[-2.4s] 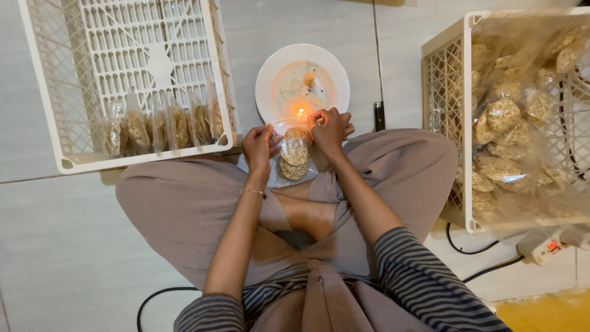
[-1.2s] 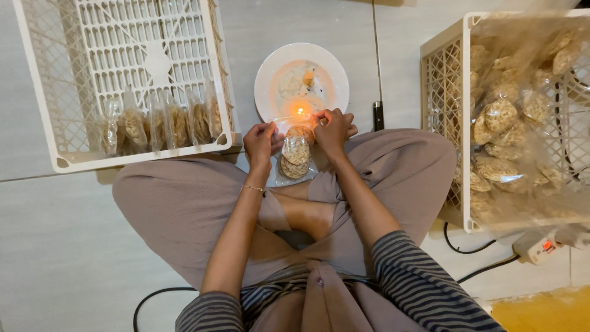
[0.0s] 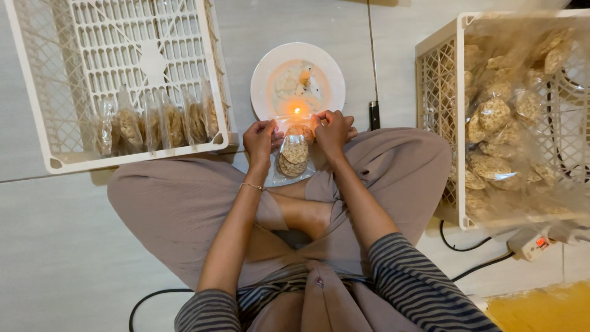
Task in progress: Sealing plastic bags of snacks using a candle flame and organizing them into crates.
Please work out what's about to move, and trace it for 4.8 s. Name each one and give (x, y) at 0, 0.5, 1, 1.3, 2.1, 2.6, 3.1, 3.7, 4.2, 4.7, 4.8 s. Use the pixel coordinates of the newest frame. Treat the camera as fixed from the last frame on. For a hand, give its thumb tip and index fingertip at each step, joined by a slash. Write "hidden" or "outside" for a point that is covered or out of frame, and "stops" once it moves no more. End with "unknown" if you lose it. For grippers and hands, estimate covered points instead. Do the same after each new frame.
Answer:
left hand: (274, 121)/(275, 125) (276, 126)/(277, 127) (279, 131)/(279, 131) (279, 132)/(279, 132) (281, 132)/(280, 131) (281, 132)/(281, 131) (282, 132)/(281, 131) (285, 133)/(285, 132) (289, 134)/(288, 135) (282, 131)/(282, 131) (281, 131)/(281, 131)
right hand: (312, 117)/(317, 122) (320, 120)/(322, 120) (323, 126)/(325, 115) (314, 132)/(317, 118) (312, 136)/(313, 122) (313, 136)/(313, 123) (311, 138)/(312, 124) (310, 137)/(311, 130) (309, 140)/(309, 128) (314, 133)/(318, 114) (317, 131)/(324, 110)

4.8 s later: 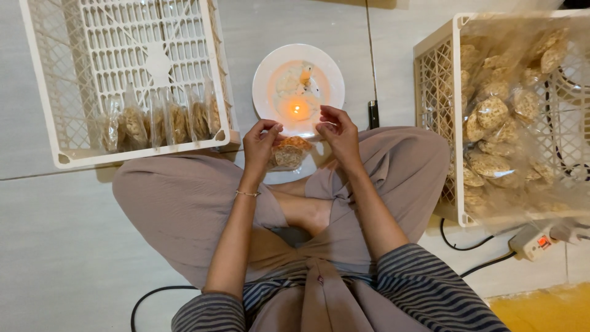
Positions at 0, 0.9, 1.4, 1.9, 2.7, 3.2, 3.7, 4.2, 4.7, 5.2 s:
clear plastic bag of round crackers: (290, 152) (293, 150) (294, 150) (295, 151) (297, 150) (300, 150) (302, 150) (303, 147) (297, 147) (295, 150)
right hand: (315, 126)/(321, 105) (316, 123)/(315, 126) (316, 119)/(318, 123) (315, 118)/(317, 121) (318, 117)/(320, 121) (322, 118)/(325, 122) (326, 120)/(329, 124) (329, 121)/(328, 116) (316, 124)/(317, 112) (311, 130)/(313, 114)

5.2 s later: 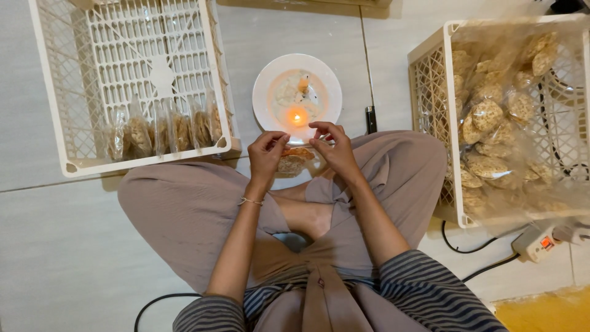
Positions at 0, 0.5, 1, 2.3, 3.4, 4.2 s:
right hand: (308, 141)/(310, 125) (302, 146)/(305, 127) (304, 143)/(305, 134) (304, 143)/(302, 133) (318, 132)/(314, 141) (320, 129)/(319, 134)

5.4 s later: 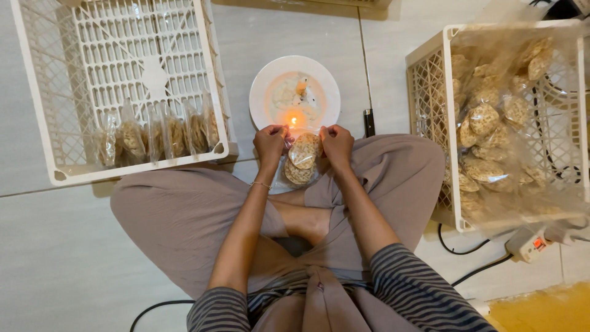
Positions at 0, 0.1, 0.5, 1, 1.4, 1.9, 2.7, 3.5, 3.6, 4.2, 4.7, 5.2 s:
clear plastic bag of round crackers: (301, 158) (301, 157) (302, 158) (295, 159) (294, 163) (293, 168) (296, 170) (293, 171) (292, 171) (291, 170) (290, 160) (291, 161)
left hand: (291, 128)/(290, 128) (290, 128)/(290, 128) (288, 129)/(288, 129) (288, 135)/(288, 133) (292, 138)/(291, 137) (294, 142)/(293, 141) (298, 145)/(297, 143) (295, 146)/(296, 143) (295, 146)/(295, 143) (295, 144)/(295, 141) (282, 130)/(282, 129) (283, 126)/(284, 128)
right hand: (323, 129)/(321, 135) (323, 129)/(321, 135) (325, 130)/(323, 136) (315, 133)/(314, 126) (305, 140)/(306, 134) (301, 144)/(302, 134) (301, 144)/(304, 122) (296, 144)/(299, 128) (295, 144)/(297, 135) (298, 140)/(298, 134) (311, 135)/(310, 140) (314, 132)/(313, 136)

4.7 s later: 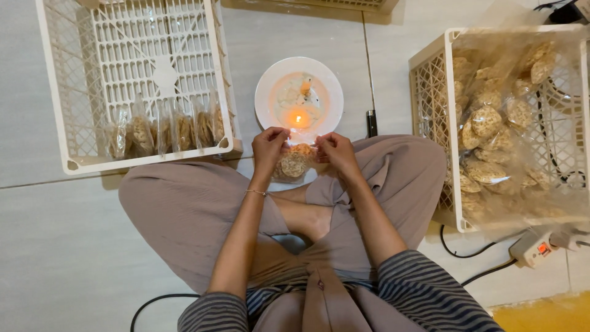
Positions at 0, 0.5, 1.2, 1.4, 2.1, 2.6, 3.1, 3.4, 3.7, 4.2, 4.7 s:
left hand: (289, 132)/(289, 131) (290, 128)/(291, 130) (291, 132)/(290, 134) (291, 131)/(290, 133) (291, 128)/(292, 131) (293, 125)/(293, 128) (294, 125)/(295, 127) (297, 126)/(298, 128) (299, 127)/(300, 129) (299, 128)/(298, 130) (290, 128)/(290, 126)
right hand: (317, 137)/(316, 142) (320, 134)/(319, 139) (319, 136)/(319, 138) (321, 138)/(320, 137) (322, 134)/(322, 132) (323, 133)/(323, 130) (327, 131)/(325, 129) (328, 133)/(328, 131) (330, 134)/(330, 132) (331, 134)/(330, 132) (321, 132)/(320, 131)

